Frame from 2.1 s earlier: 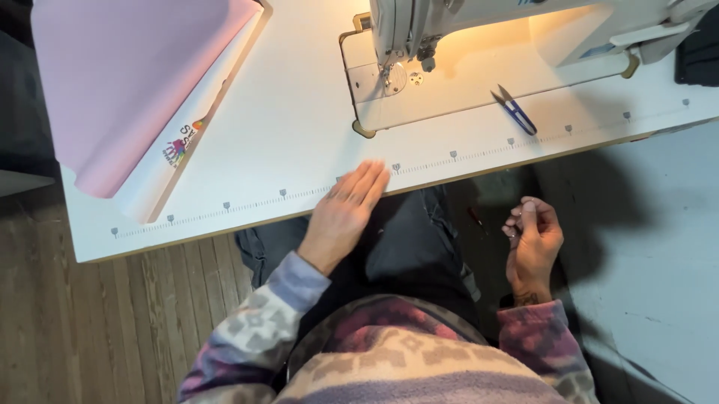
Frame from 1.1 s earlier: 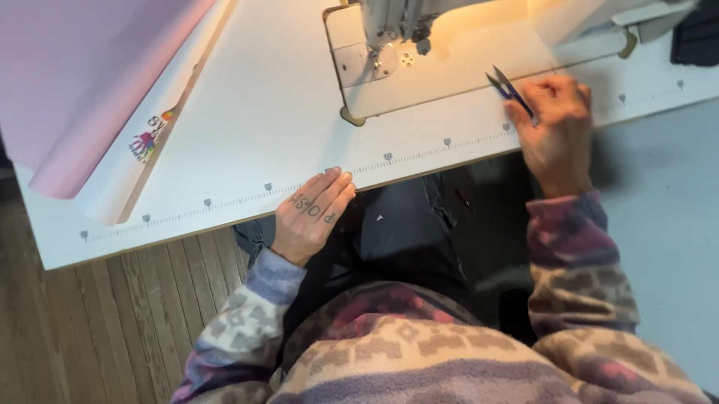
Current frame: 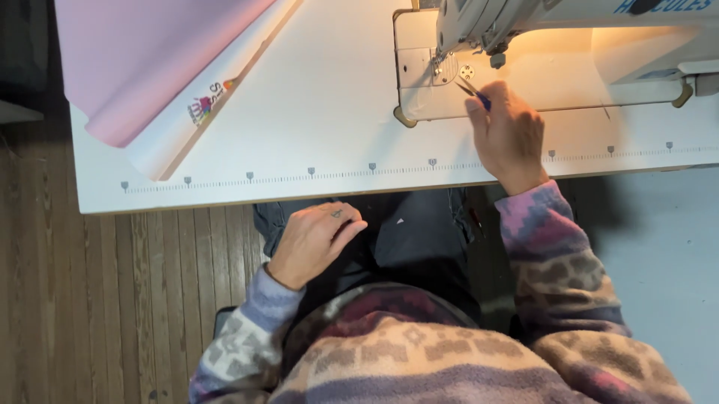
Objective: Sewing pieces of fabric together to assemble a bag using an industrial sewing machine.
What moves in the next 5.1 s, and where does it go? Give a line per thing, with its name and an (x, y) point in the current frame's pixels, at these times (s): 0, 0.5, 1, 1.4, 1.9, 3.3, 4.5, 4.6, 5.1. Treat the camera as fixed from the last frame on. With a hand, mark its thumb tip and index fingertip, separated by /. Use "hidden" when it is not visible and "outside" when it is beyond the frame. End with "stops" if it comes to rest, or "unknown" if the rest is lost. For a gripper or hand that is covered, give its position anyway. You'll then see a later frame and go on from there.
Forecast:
blue thread snips: (477, 95) (474, 74) (477, 71) (471, 68) (443, 213) (554, 118) stops
sewing machine needle: (607, 112) (607, 112) (607, 112) (607, 112) (607, 112) (630, 120) hidden hidden hidden
left hand: (364, 221)/(355, 217) (428, 115)/(422, 109) (357, 159)/(345, 160) (358, 159)/(348, 156) (435, 210)/(451, 176) (280, 208)/(278, 190) (321, 235)/(330, 217) (332, 240)/(343, 220) (429, 217)/(436, 198)
right hand: (466, 101)/(479, 97) (465, 77)/(483, 78) (463, 79)/(482, 76) (458, 75)/(477, 69) (441, 229)/(452, 210) (634, 122)/(640, 120) (619, 114)/(632, 122) (616, 118)/(630, 125) (485, 211)/(504, 196)

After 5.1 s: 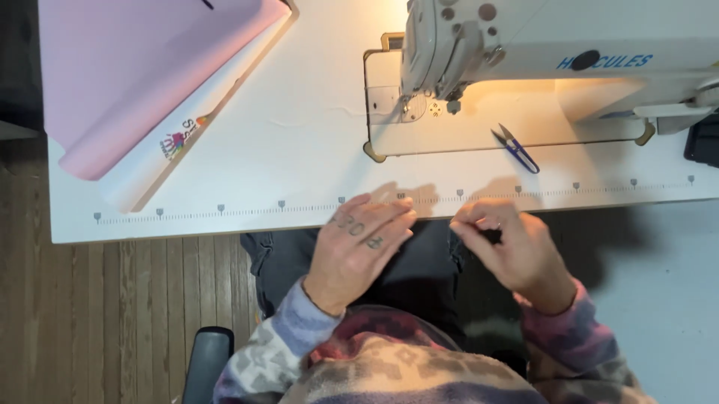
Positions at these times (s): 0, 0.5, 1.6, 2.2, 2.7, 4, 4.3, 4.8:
sewing machine needle: hidden hidden (328, 141) (325, 153) (320, 162) hidden hidden hidden
left hand: (404, 231)/(409, 213) (351, 192)/(353, 180) (322, 146)/(318, 136) (315, 146)/(311, 133) (288, 142)/(286, 130) (335, 186)/(323, 154) (336, 189)/(321, 150) (336, 177)/(319, 134)
right hand: (459, 224)/(477, 209) (446, 195)/(453, 174) (467, 109)/(466, 100) (479, 141)/(479, 134) (492, 146)/(493, 140) (506, 147)/(509, 145) stops

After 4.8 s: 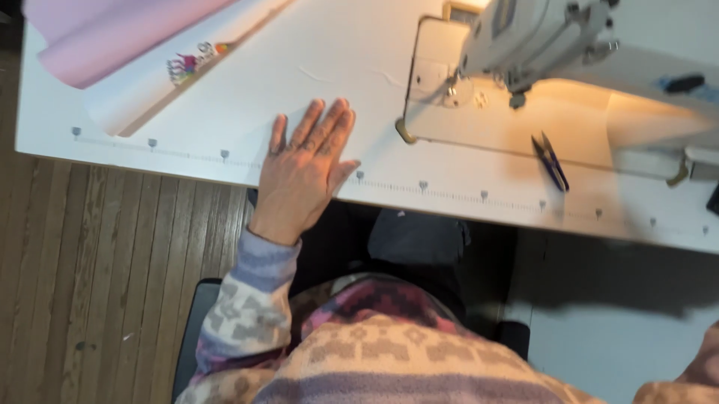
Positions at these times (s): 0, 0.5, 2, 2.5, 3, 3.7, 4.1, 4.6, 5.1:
red-handled screwdriver: hidden hidden hidden hidden hidden (596, 55) (590, 35) (583, 30) (578, 32)
right hand: (527, 167)/(530, 166) (540, 160)/(542, 162) (436, 193)/(434, 191) (492, 263)/(489, 258) unknown

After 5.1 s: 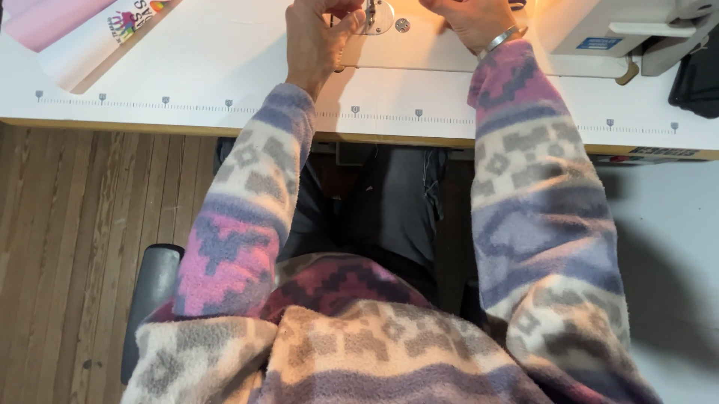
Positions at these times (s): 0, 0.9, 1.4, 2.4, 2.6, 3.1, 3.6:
red-handled screwdriver: outside outside outside outside outside (459, 35) (431, 42)
left hand: (363, 11)/(361, 2) (369, 11)/outside (371, 4)/outside (364, 4)/(359, 2) outside (131, 47)/(129, 50) (268, 200)/(262, 186)
right hand: outside/(431, 3) outside/(427, 2) (420, 5)/outside outside outside (454, 39)/(462, 16) (275, 212)/(272, 191)

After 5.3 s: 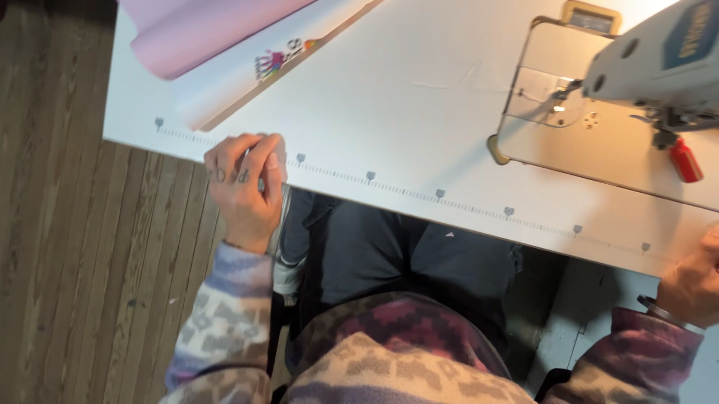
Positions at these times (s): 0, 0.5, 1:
left hand: (272, 152)/(273, 137) (280, 142)/(282, 127) (327, 9)/outside

